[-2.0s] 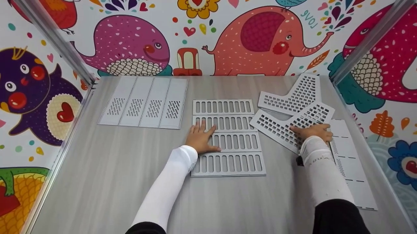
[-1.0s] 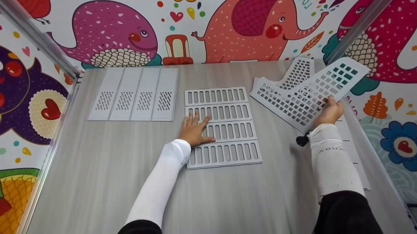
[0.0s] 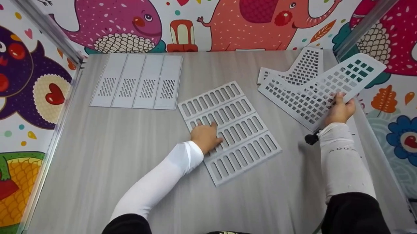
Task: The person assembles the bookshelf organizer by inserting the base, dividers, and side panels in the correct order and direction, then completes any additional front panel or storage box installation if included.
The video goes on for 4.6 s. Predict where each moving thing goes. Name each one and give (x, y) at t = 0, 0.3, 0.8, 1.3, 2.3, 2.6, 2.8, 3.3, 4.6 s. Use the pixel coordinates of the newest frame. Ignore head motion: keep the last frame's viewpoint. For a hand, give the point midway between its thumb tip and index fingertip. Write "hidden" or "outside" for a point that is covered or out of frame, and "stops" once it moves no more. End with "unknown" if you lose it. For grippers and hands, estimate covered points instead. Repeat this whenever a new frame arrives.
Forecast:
gray slotted base plate: (229, 131) (230, 139) (224, 130) (228, 145) (219, 120) (217, 116) (217, 116) (217, 116) (218, 120)
gray L-shaped perforated divider: (315, 98) (316, 96) (326, 99) (324, 100) (319, 96) (318, 96) (317, 88) (287, 81) (295, 74)
left hand: (218, 133) (231, 137) (216, 128) (218, 138) (209, 119) (207, 114) (223, 121) (255, 131) (226, 133)
right hand: (341, 93) (340, 93) (351, 96) (347, 96) (330, 99) (335, 93) (327, 87) (284, 88) (307, 86)

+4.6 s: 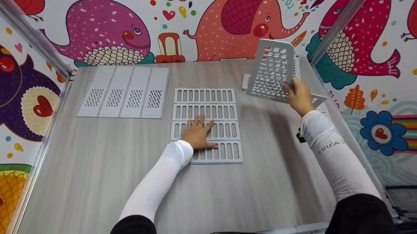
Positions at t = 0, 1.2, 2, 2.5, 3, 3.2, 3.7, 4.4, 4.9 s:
gray L-shaped perforated divider: (274, 77) (259, 82) (259, 79) (256, 76) (259, 77) (259, 76) (240, 75) stops
right hand: (285, 87) (269, 91) (269, 89) (267, 84) (269, 87) (269, 87) (253, 85) (278, 86) (269, 95)

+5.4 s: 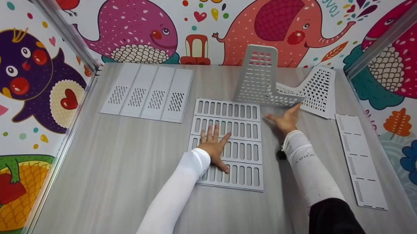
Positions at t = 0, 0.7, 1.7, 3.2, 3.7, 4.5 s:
gray L-shaped perforated divider: (258, 82) (250, 82) (242, 81) (217, 80) stops
gray L-shaped perforated divider: (315, 95) (315, 95) (315, 95) (315, 95) (315, 95) (297, 106)
right hand: (286, 111) (277, 113) (271, 112) (260, 110) (268, 109) (288, 120)

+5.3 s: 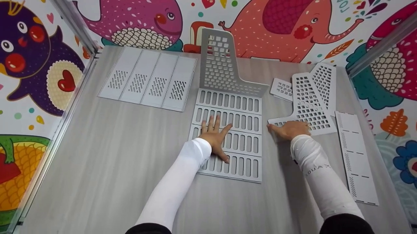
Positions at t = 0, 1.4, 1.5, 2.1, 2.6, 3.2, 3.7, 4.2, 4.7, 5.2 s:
gray L-shaped perforated divider: (308, 114) (313, 116) (308, 116) (302, 106) (299, 111) (296, 107) (296, 109) (284, 99) (274, 97) (272, 98)
right hand: (281, 127) (327, 139) (321, 141) (317, 131) (305, 128) (300, 120) (300, 120) (293, 118) (284, 116) (282, 115)

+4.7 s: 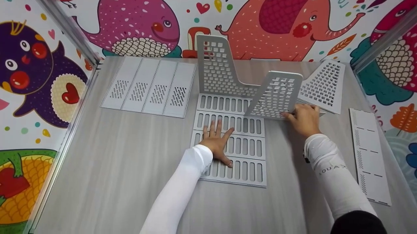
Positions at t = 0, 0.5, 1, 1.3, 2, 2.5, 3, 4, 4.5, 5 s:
gray L-shaped perforated divider: (275, 99) (274, 99) (260, 95) (256, 95) (251, 94) (239, 92) (227, 92) (217, 90) stops
gray L-shaped perforated divider: (321, 88) (321, 88) (321, 88) (321, 88) (321, 88) (321, 88) (321, 88) (321, 88) (321, 88) (317, 106)
right hand: (286, 117) (285, 116) (271, 114) (269, 114) (265, 115) (255, 112) (244, 112) (260, 97) (294, 106) (292, 121)

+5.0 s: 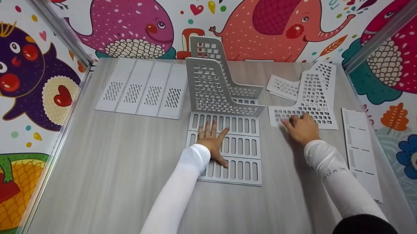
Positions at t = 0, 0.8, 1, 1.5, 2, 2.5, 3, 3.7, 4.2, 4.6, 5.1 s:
gray L-shaped perforated divider: (309, 107) (317, 112) (337, 104) (307, 112) (290, 126) (294, 125) (295, 123) (293, 128) (292, 124) (289, 126) (289, 126)
right hand: (286, 122) (301, 139) (317, 138) (324, 152) (324, 153) (328, 145) (327, 142) (310, 142) (309, 140) stops

